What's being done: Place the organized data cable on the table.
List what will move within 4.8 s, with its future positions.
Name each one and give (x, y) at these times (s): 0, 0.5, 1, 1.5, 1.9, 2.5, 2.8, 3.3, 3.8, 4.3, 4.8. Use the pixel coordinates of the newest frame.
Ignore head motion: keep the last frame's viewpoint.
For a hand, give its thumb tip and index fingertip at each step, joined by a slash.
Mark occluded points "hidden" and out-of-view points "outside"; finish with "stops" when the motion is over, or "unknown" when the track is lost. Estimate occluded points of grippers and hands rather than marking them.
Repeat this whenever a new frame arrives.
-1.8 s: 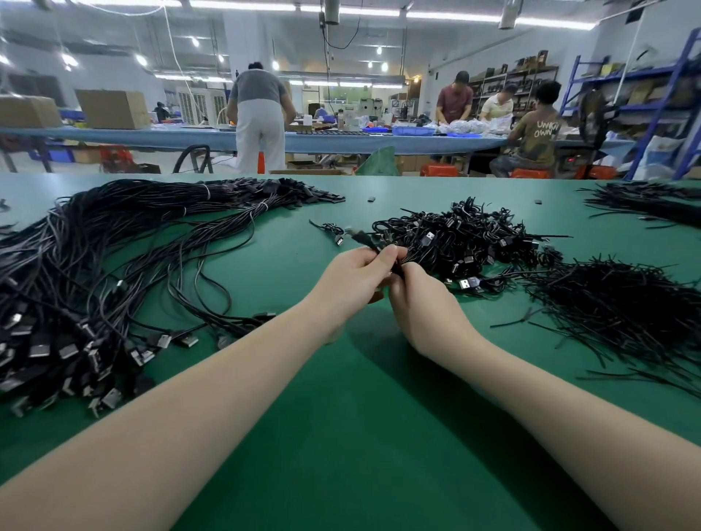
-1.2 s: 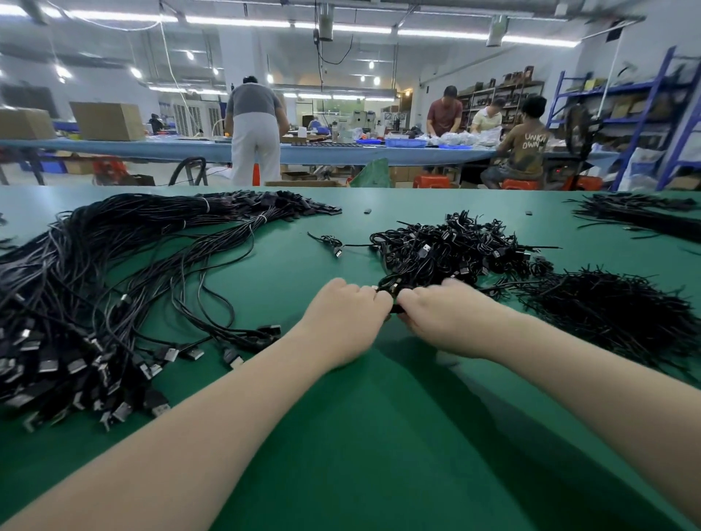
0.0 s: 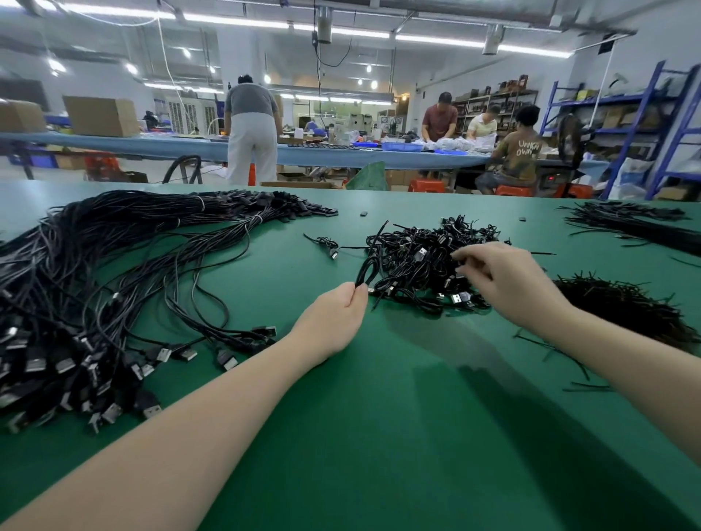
black USB cable: (367, 273) (368, 284) (366, 301) (384, 266) (366, 269) (375, 282) (390, 301) (376, 284) (390, 284) (374, 290) (375, 286)
black twist tie: (457, 261) (377, 276) (367, 286) (388, 275) (379, 281) (387, 285) (394, 290) (384, 279) hidden hidden hidden
left hand: (365, 282)/(355, 311) (361, 290)/(349, 308) (368, 300)/(353, 304) (386, 273)/(380, 293) (369, 274)/(376, 281) (381, 273)/(378, 303) (372, 272)/(397, 293) (378, 266)/(352, 264) (392, 292)/(396, 279) (366, 284)/(387, 266) (379, 272)/(380, 280)
right hand: (460, 267)/(450, 258) (379, 283)/(377, 280) (367, 288)/(369, 287) (388, 278)/(394, 276) (378, 278)/(382, 286) (388, 287)/(386, 290) (401, 293)/(392, 289) (390, 278)/(388, 280) (406, 279)/(402, 276) (402, 279)/(398, 278) (396, 283)/(394, 282)

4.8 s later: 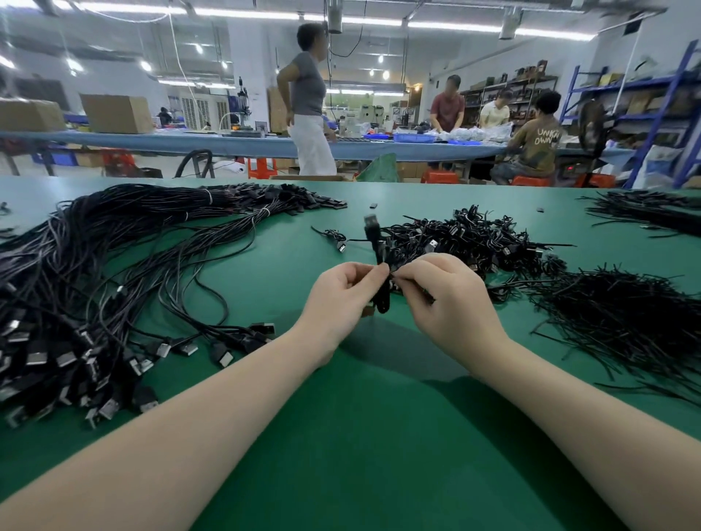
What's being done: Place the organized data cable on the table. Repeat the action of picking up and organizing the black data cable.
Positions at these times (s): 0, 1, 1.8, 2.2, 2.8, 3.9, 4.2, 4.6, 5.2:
black USB cable: (382, 279) (408, 279) (404, 275) (404, 275) (404, 275) hidden hidden hidden hidden
black USB cable: hidden hidden hidden hidden (193, 227) (366, 198) (350, 221) (316, 265) (315, 261)
left hand: (387, 265)/(388, 274) (172, 275)/(142, 288) (194, 257)/(158, 278) (184, 264)/(151, 267) (171, 98)/(189, 114) (301, 151)/(307, 143) (313, 122)/(318, 129) (334, 139)/(334, 156) (312, 156)/(349, 161)
right hand: (405, 276)/(403, 275) (451, 283)/(416, 256) (360, 308)/(343, 309) (359, 308)/(343, 308) (359, 308)/(344, 309) (414, 247)/(404, 242) (375, 274)/(365, 271) (352, 299)/(341, 291) (358, 295)/(346, 292)

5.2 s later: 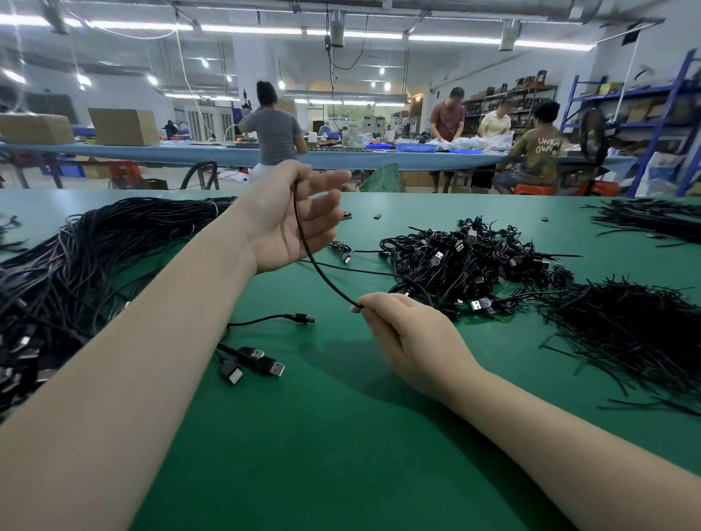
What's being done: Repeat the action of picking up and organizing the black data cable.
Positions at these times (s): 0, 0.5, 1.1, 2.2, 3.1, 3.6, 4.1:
black USB cable: (323, 276) (337, 279) (345, 260) (363, 227) (389, 274) (393, 275) (412, 268)
left hand: (320, 172)/(357, 177) (372, 247)/(380, 287) (378, 229)/(389, 281) (363, 172)/(402, 196) (391, 229)/(402, 254) (401, 239)/(417, 260) (399, 262)/(409, 273)
right hand: (366, 310)/(354, 307) (387, 253)/(390, 283) (393, 229)/(395, 260) (369, 266)/(354, 288) (395, 266)/(384, 281) (377, 278)/(379, 296) (416, 277)/(423, 302)

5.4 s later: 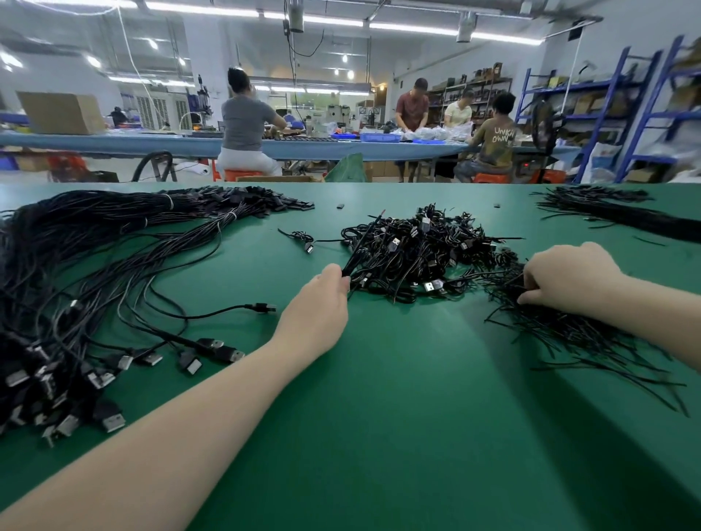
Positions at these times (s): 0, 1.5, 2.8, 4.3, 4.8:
black USB cable: (352, 266) (349, 271) (350, 287) (352, 268) (353, 268)
black twist tie: (519, 291) (354, 277) (346, 281) (348, 276) (351, 283)
left hand: (343, 275)/(336, 295) (347, 277)/(333, 293) (338, 293)/(344, 273) (342, 260)/(351, 267) (346, 263)/(350, 273)
right hand: (510, 296)/(533, 288) (377, 280)/(363, 272) (349, 279)/(343, 280) (346, 272)/(344, 279) (345, 283)/(347, 285)

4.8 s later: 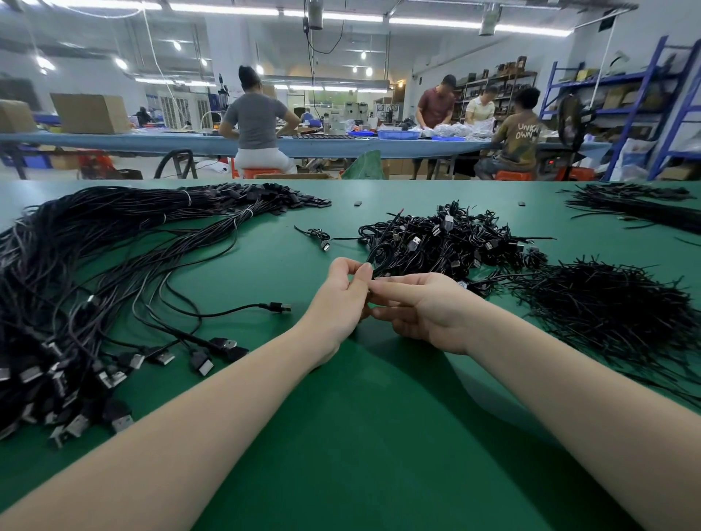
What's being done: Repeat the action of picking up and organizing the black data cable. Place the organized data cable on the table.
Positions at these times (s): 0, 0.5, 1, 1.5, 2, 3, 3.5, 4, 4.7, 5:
black USB cable: (372, 268) (374, 268) (374, 267) (377, 269) (388, 280) (390, 270) (365, 276) (373, 277) (375, 283) (381, 281)
black twist tie: (370, 284) (371, 282) (372, 282) (373, 284) (393, 273) hidden hidden hidden hidden hidden
left hand: (365, 262)/(369, 273) (363, 262)/(367, 274) (364, 262)/(367, 274) (367, 265)/(370, 275) (377, 266)/(390, 304) (390, 278)/(387, 257) (364, 268)/(370, 249) (382, 282)/(389, 259) (375, 255)/(361, 248) (362, 281)/(383, 247)
right hand: (365, 284)/(366, 286) (367, 280)/(375, 288) (370, 282)/(378, 286) (370, 283)/(373, 286) (398, 267)/(394, 273) (406, 270)/(401, 267) (398, 269)/(399, 279) (388, 273)/(383, 273) (404, 272)/(400, 277) (396, 274)/(394, 273)

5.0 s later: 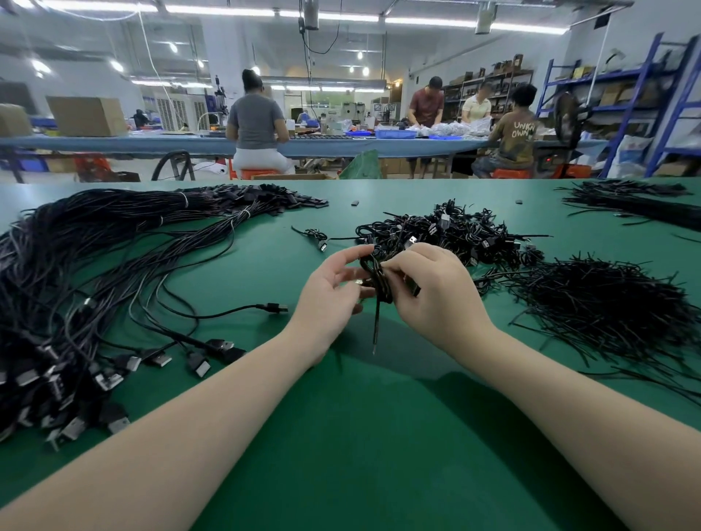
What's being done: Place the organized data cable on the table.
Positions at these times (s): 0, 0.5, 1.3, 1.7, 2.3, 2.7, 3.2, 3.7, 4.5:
black USB cable: (377, 280) (379, 284) (384, 220) (430, 228) hidden hidden hidden hidden hidden
black twist tie: hidden hidden (446, 308) (446, 308) (484, 311) (510, 311) stops
black USB cable: (198, 316) (198, 316) (198, 316) (198, 316) (198, 316) (188, 298) (118, 295) (130, 286) (155, 296)
left hand: (358, 281)/(379, 246) (380, 262)/(395, 289) (355, 254)/(382, 293) (360, 259)/(385, 296) (370, 267)/(394, 304) (245, 297)/(238, 280) (142, 286)/(151, 274) (125, 275)/(124, 282) (167, 268)/(196, 250)
right hand: (392, 273)/(390, 273) (397, 263)/(393, 270) (396, 209)/(393, 207) (450, 239)/(434, 241) (504, 303)/(491, 309) (352, 315)/(359, 315) (353, 315)/(346, 315) stops

